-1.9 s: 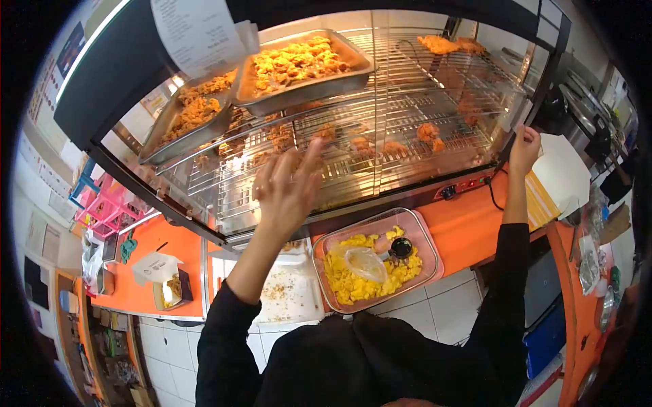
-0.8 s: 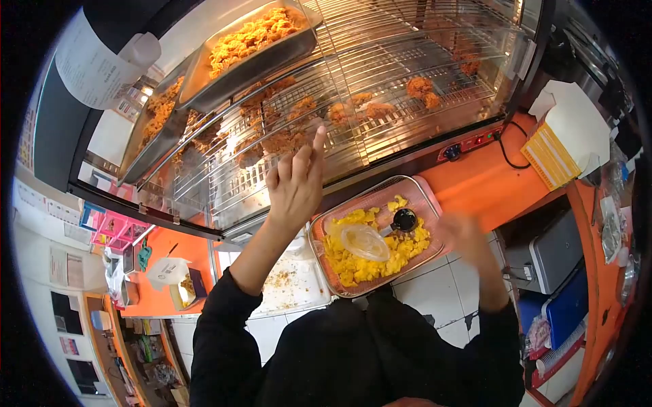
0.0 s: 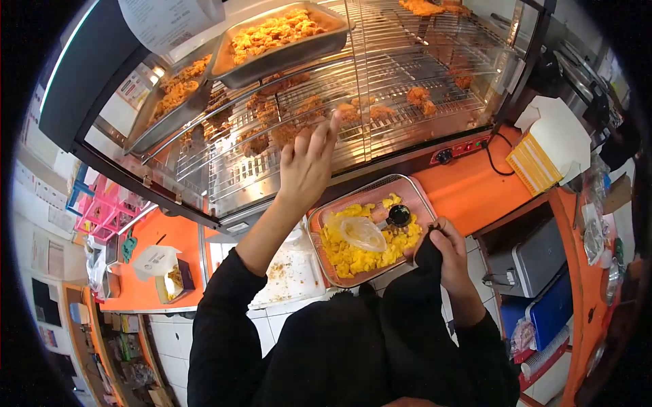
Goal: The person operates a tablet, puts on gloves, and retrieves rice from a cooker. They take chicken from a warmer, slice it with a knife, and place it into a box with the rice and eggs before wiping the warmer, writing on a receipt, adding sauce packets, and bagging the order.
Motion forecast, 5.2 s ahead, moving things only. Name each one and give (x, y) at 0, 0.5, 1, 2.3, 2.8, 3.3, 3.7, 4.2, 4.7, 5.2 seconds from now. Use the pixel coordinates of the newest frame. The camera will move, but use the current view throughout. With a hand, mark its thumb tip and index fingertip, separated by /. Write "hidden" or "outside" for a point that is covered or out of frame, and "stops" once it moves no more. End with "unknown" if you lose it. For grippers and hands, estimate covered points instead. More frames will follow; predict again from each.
white paper receipt: (168, 20) (168, 20) (168, 20) (168, 20) (168, 20) (168, 20) (168, 20) (168, 20) (127, 26) (139, 373)
left hand: (318, 148)/(336, 111) (314, 142)/(334, 108) (327, 150)/(336, 122) (305, 135)/(266, 99) (296, 140)/(262, 97) (312, 137)/(262, 99) unknown
right hand: (431, 231)/(424, 231) (393, 242)/(396, 239) (370, 146)/(371, 131) (330, 104)/(327, 97) (327, 101)/(322, 95) (345, 113)/(341, 108) (359, 133)/(358, 130) (438, 307)/(440, 302) (303, 276)/(296, 259) (196, 300)/(184, 272)

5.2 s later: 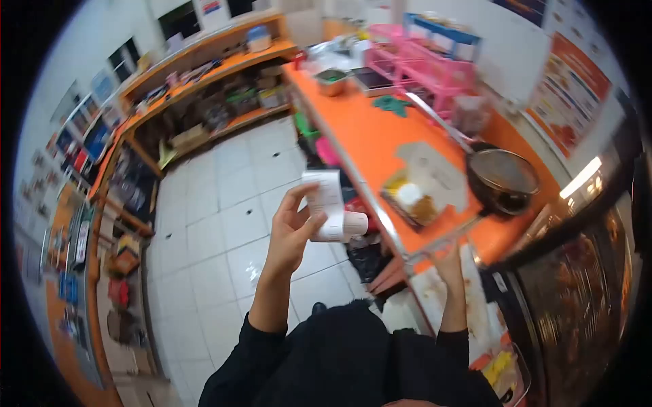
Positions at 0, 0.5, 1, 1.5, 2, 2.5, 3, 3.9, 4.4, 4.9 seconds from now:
white paper receipt: (326, 206) (299, 139) (334, 75) (362, 59) (365, 59) (357, 59) (357, 65) (350, 72) (401, 78) (400, 86)
orange cardboard meal box: (414, 198) (402, 170) (377, 121) (374, 107) stops
single dark sauce packet: hidden hidden hidden hidden hidden hidden hidden (434, 53) (415, 70) (416, 67)
strip of dark sauce packets: hidden hidden (449, 62) (449, 62) (449, 62) (449, 62) (439, 59) (429, 45) (425, 57) (422, 56)
left hand: (330, 218)/(316, 183) (297, 143)/(287, 110) (333, 75)/(329, 54) (355, 57)/(361, 41) (357, 54)/(365, 42) (352, 56)/(358, 45) (351, 63)/(360, 51) (359, 56)/(358, 59) (411, 52)/(415, 58) (411, 60)/(413, 60)
right hand: (424, 252)/(447, 229) (396, 189)/(427, 176) (382, 137)/(408, 131) (401, 80)/(406, 83) (402, 83)/(407, 87) (392, 65)/(396, 71) (431, 56)/(434, 52) (429, 44)/(429, 44) (409, 60)/(410, 60) (361, 64)/(361, 65)

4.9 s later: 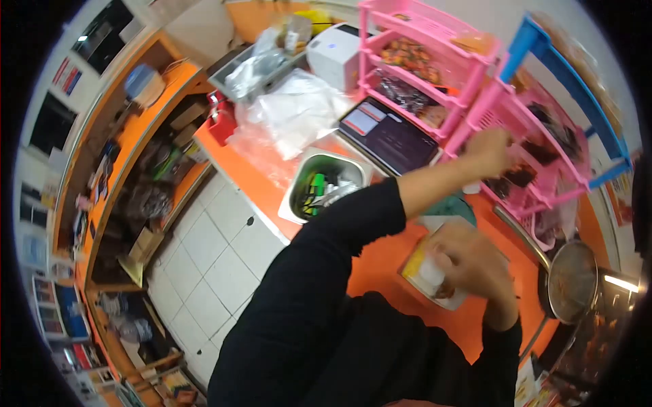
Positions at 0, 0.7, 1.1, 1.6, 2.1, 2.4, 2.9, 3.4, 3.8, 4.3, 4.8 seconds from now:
white paper receipt: (472, 185) (271, 239) (298, 216) (406, 196) (483, 182) (474, 191) (472, 189) (465, 185) (461, 197) (414, 194) (421, 224)
single dark sauce packet: (520, 175) (520, 175) (520, 175) (520, 175) (520, 170) (517, 177) (514, 177) (504, 170) (498, 188) (442, 165) (447, 276)
strip of dark sauce packets: (540, 151) (540, 151) (540, 151) (540, 151) (537, 148) (536, 149) (531, 150) (521, 145) (522, 147) (546, 118) (542, 115)
black-handled scissors: hidden hidden (328, 206) (506, 227) (567, 230) (556, 196) (552, 194) (541, 180) (527, 173) (569, 139) (559, 142)
left hand: (517, 158)/(513, 144) (270, 196)/(270, 189) (299, 167)/(300, 163) (442, 122)/(435, 95) (523, 164)/(517, 146) (520, 167)/(517, 149) (517, 167)/(510, 142) (510, 159)/(498, 133) (508, 177)/(501, 148) (448, 154)/(427, 126) (452, 264)/(452, 239)
right hand: (441, 244)/(441, 244) (304, 203)/(314, 192) (322, 205)/(331, 206) (498, 241)/(490, 211) (555, 227)/(557, 217) (552, 214)/(548, 201) (544, 210)/(546, 197) (530, 190)/(537, 180) (519, 183)/(520, 177) (576, 130)/(562, 138) (562, 143)/(551, 127)

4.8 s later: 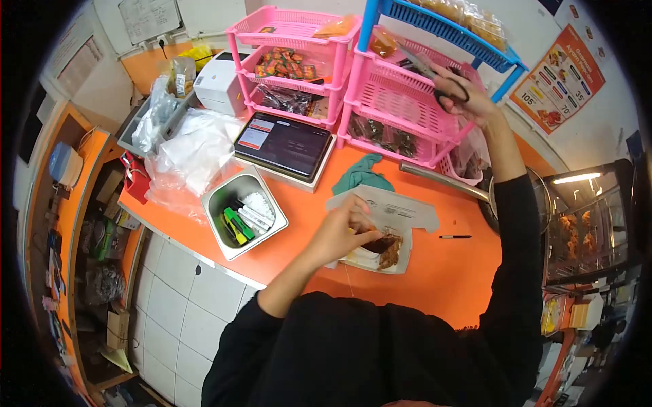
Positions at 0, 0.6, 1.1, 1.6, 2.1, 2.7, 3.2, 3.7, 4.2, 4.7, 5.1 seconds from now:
white paper receipt: (327, 204) (348, 238) (451, 248) (491, 328) (466, 282) (440, 275) stops
single dark sauce packet: (377, 243) (361, 230) stops
black-handled scissors: (435, 79) (358, 173) (369, 184) stops
black pen: (455, 237) (455, 237) (455, 237) (455, 237) (455, 237) (455, 237) (455, 237) (450, 236) (454, 284) (449, 286) (449, 294)
left hand: (372, 229)/(362, 208) (321, 186)/(332, 180) (460, 262)/(448, 231) (434, 268)/(442, 263) (469, 269)/(470, 256) (442, 256)/(441, 244) (423, 298)/(436, 257) unknown
right hand: (437, 79)/(424, 71) (378, 180)/(375, 175) (461, 245)/(465, 211) (536, 329)/(534, 323) (470, 280)/(489, 258) (430, 296)/(443, 290) (431, 301)/(443, 299) (467, 240)/(468, 231) (447, 266)/(448, 273) (443, 269)/(443, 281) (444, 278)/(446, 289)

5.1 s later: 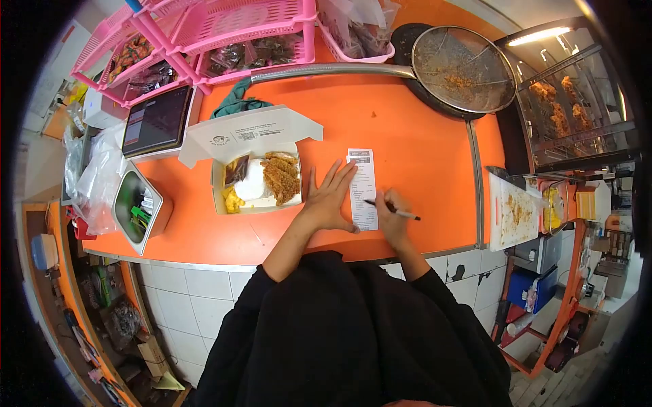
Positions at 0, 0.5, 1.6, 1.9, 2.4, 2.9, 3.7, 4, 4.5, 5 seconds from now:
orange cardboard meal box: (256, 178) (256, 178) (267, 174) (265, 174) (269, 173) (277, 177) (249, 188) (252, 180) stops
black pen: (392, 210) (390, 216) (369, 188) stops
clear plastic bag: hidden hidden hidden hidden hidden hidden (97, 182) (37, 179) (62, 194) (142, 299)
right hand: (375, 190)/(384, 205) (369, 192)/(374, 198) (276, 112)/(280, 112) (266, 100)/(267, 104) (290, 186)/(284, 167) (296, 196)/(291, 175) (159, 203)/(157, 193) (90, 217)/(92, 202) (70, 238)/(68, 196) (123, 295)/(123, 280)

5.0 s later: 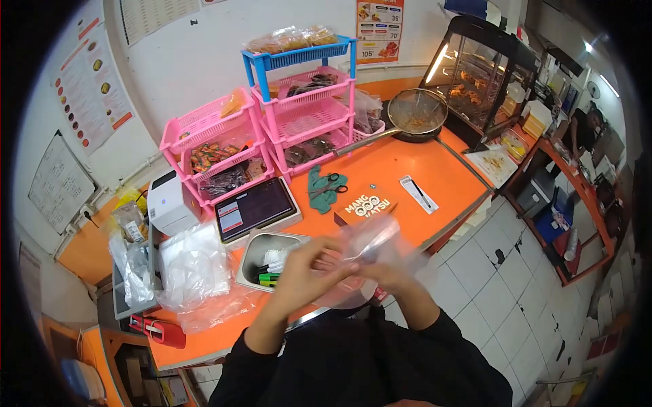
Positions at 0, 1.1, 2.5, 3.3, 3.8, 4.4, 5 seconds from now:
black-handled scissors: (330, 187) (330, 187) (330, 187) (379, 159) (452, 173) (430, 168) (477, 184)
clear plastic bag: (367, 259) (384, 239) (361, 252) stops
steel tub of markers: (270, 261) (270, 261) (270, 261) (273, 267) (296, 181) (318, 175) (321, 172)
teal cloth: (325, 189) (325, 189) (325, 189) (378, 163) (445, 167) (420, 164) (472, 189)
left hand: (337, 255)/(334, 254) (358, 244)/(359, 222) (275, 260)/(270, 262) (265, 292)/(247, 290) (273, 202)/(260, 196) (297, 188)/(292, 185) (296, 194)/(282, 188)
right hand: (353, 259)/(349, 245) (409, 214)/(401, 199) (314, 226)/(312, 218) (381, 167)/(376, 158) (446, 167)/(448, 161) (422, 162)/(422, 158) (473, 180)/(474, 179)

